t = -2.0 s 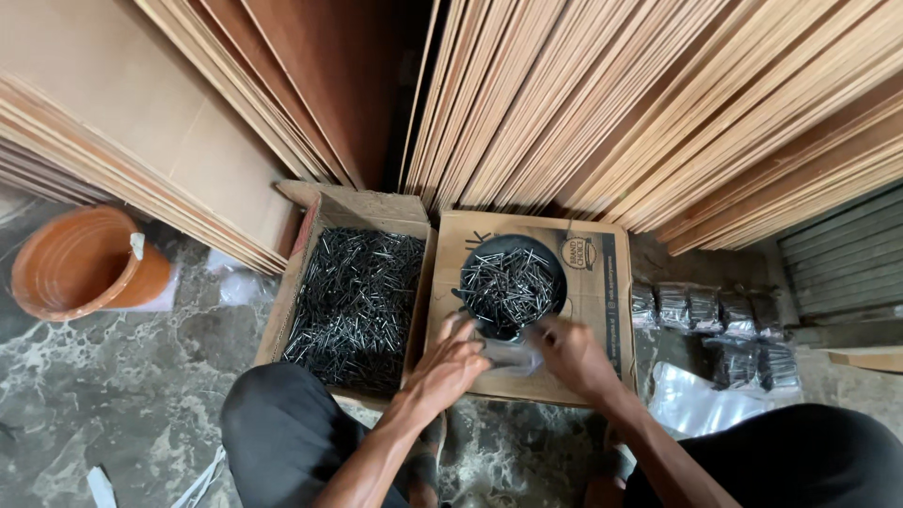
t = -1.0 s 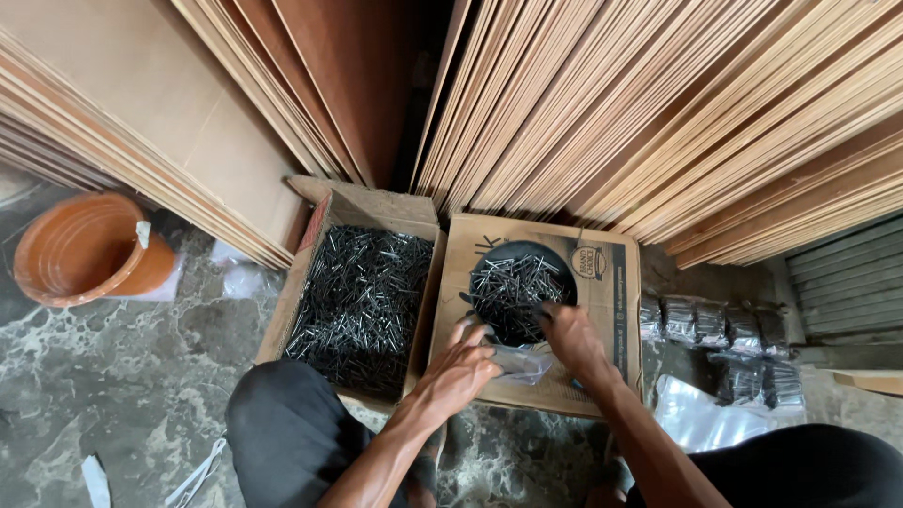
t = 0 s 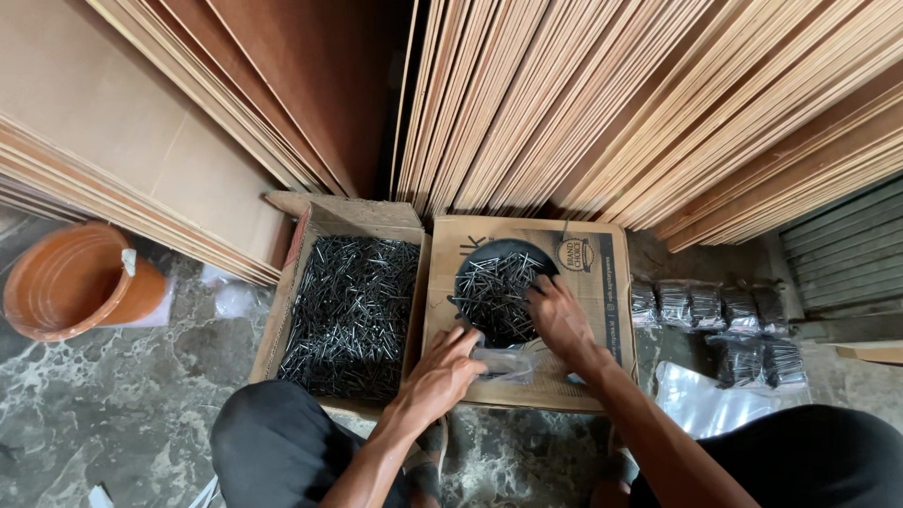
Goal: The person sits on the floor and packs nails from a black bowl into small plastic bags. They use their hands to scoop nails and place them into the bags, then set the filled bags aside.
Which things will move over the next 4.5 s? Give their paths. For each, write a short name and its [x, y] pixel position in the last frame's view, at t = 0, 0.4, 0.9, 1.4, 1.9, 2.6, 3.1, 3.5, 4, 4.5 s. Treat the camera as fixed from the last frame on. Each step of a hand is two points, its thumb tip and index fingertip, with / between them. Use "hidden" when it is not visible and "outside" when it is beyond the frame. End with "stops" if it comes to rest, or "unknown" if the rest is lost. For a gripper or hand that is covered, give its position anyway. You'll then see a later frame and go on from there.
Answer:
handful of nails: hidden hidden [533, 294] [521, 301] [497, 355] [495, 363] hidden hidden hidden hidden
right hand: [528, 303]/[524, 299] [524, 304]/[524, 290] [526, 302]/[528, 310] [524, 310]/[522, 307] [498, 367]/[504, 367] [495, 373]/[496, 371] [502, 380]/[502, 375] [511, 405]/[516, 384] [529, 371]/[528, 360] [516, 330]/[524, 322]

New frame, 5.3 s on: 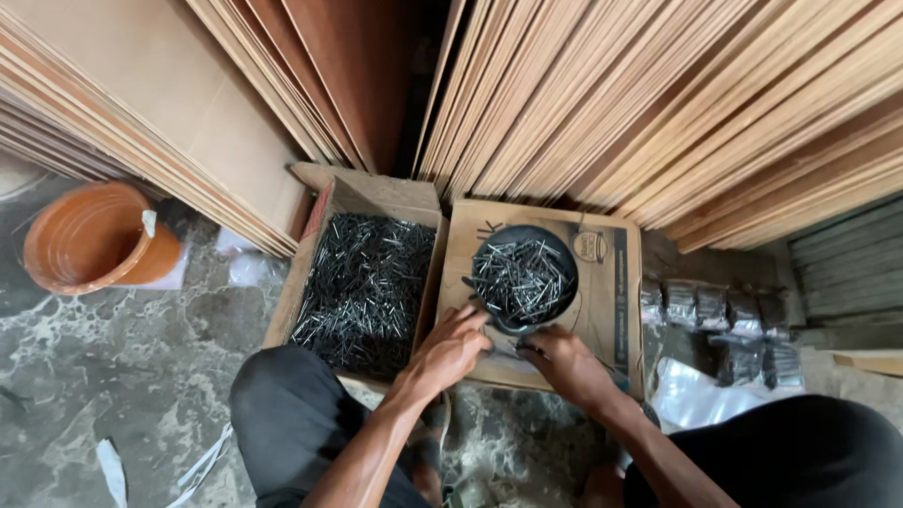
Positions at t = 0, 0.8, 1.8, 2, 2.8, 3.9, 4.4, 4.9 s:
small clear plastic bag: [505, 347] [496, 347] [510, 345] [514, 346] [523, 354] [518, 347] stops
left hand: [477, 348]/[482, 351] [472, 349]/[476, 355] [471, 346]/[479, 342] [478, 358]/[495, 350] [496, 375]/[504, 362] [487, 358]/[485, 365] stops
right hand: [519, 349]/[518, 343] [508, 354]/[512, 357] [536, 358]/[542, 354] [535, 361]/[540, 361] [541, 360]/[540, 360] [553, 315]/[562, 303] [535, 301]/[548, 296] [541, 295]/[542, 284]

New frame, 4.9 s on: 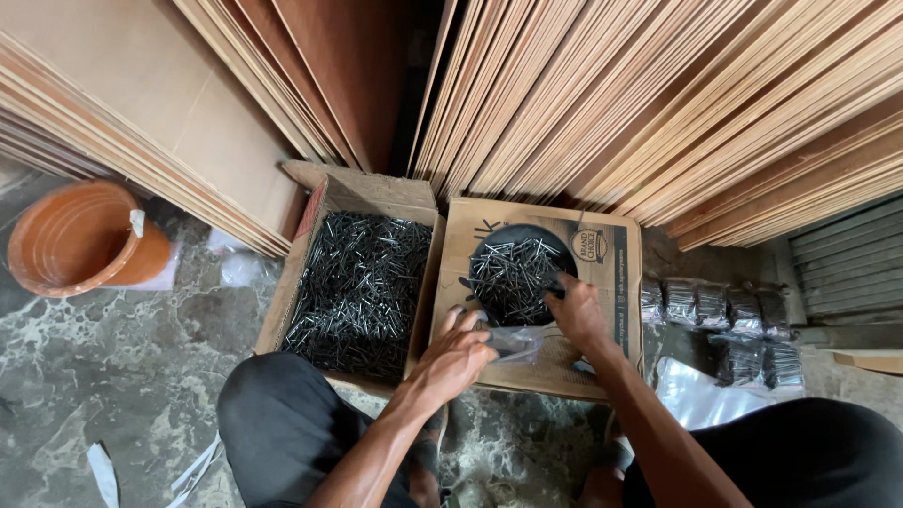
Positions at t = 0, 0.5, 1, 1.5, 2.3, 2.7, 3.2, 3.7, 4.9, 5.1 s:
handful of nails: hidden hidden [542, 289] [541, 279] [528, 319] [510, 338] [510, 337] hidden hidden hidden
right hand: [541, 297]/[542, 285] [547, 284]/[548, 278] [529, 298]/[538, 289] [530, 287]/[536, 282] [519, 336]/[518, 325] [511, 344]/[508, 342] [506, 352]/[511, 335] [512, 350]/[514, 334] [515, 334]/[522, 306] [523, 332]/[528, 312]

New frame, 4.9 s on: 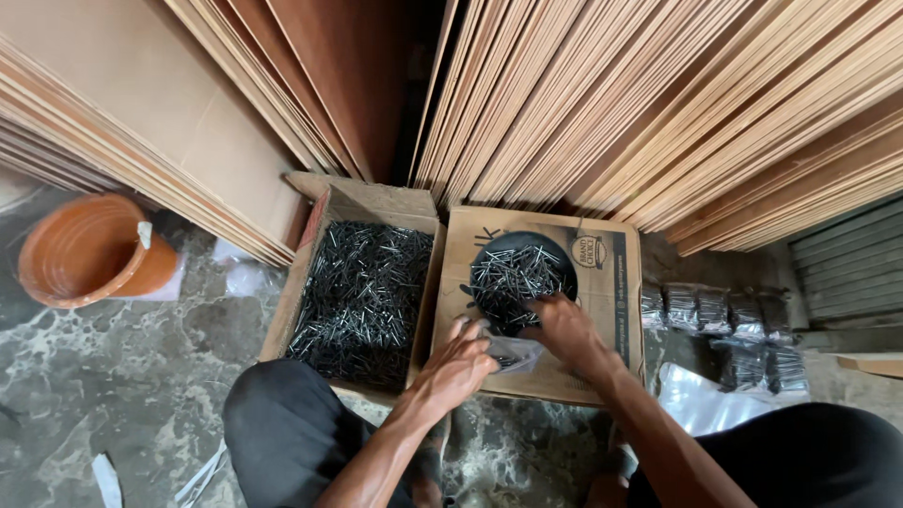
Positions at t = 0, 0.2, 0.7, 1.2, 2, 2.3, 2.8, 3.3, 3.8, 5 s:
handful of nails: hidden hidden [528, 304] [536, 292] [506, 351] hidden hidden hidden hidden hidden
handful of nails: hidden hidden hidden hidden hidden hidden hidden hidden [544, 279] [508, 344]
right hand: [516, 339]/[522, 312] [524, 337]/[528, 318] [523, 329]/[533, 319] [531, 303]/[529, 295] [511, 362]/[512, 368] [515, 372]/[526, 373] [531, 314]/[535, 291] [524, 302]/[532, 296] [534, 289]/[537, 280] [506, 363]/[499, 347]

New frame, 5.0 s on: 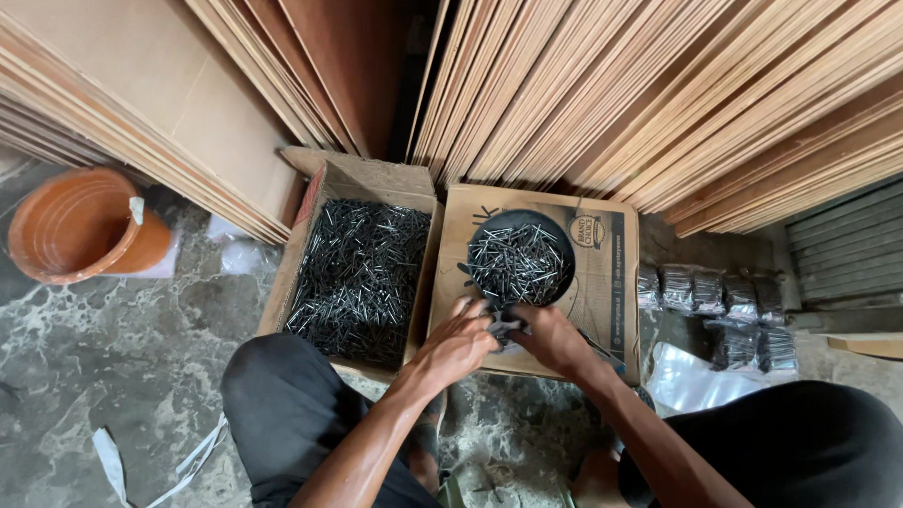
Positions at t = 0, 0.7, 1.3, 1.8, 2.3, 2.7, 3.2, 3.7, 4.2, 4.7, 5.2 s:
handful of nails: hidden hidden hidden hidden hidden hidden [543, 269] [539, 277] [535, 280] [520, 328] hidden
right hand: [505, 341]/[499, 325] [545, 348]/[548, 345] [536, 334]/[539, 335] [529, 287]/[534, 266] [543, 270]/[544, 258] [539, 268]/[539, 260] [536, 281]/[538, 273] [532, 290]/[537, 283] [524, 287]/[534, 276] [531, 341]/[522, 336] [535, 344]/[534, 353]

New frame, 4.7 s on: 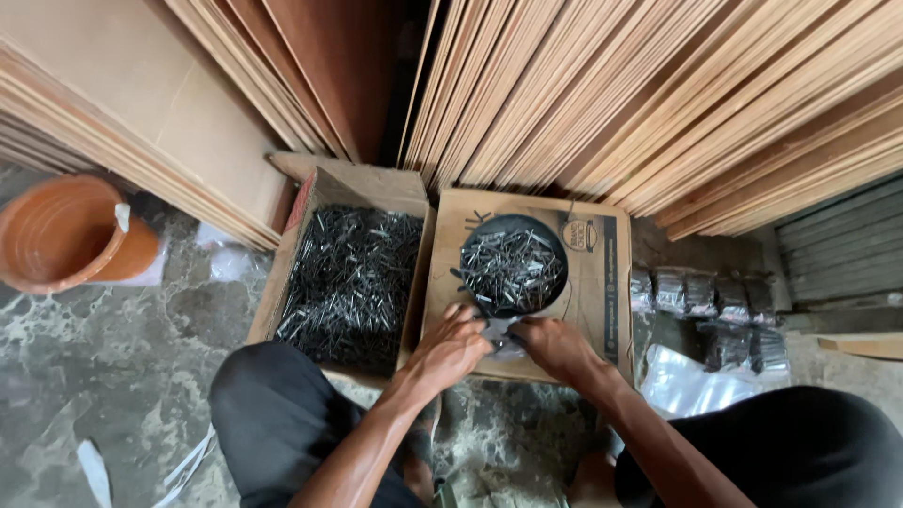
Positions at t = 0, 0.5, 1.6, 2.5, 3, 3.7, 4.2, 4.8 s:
right hand: [521, 345]/[513, 340] [526, 348]/[525, 356] [535, 351]/[534, 350] [536, 291]/[534, 282] [534, 288]/[535, 282] [534, 284]/[541, 277] [520, 291]/[541, 288] [525, 300]/[532, 294]

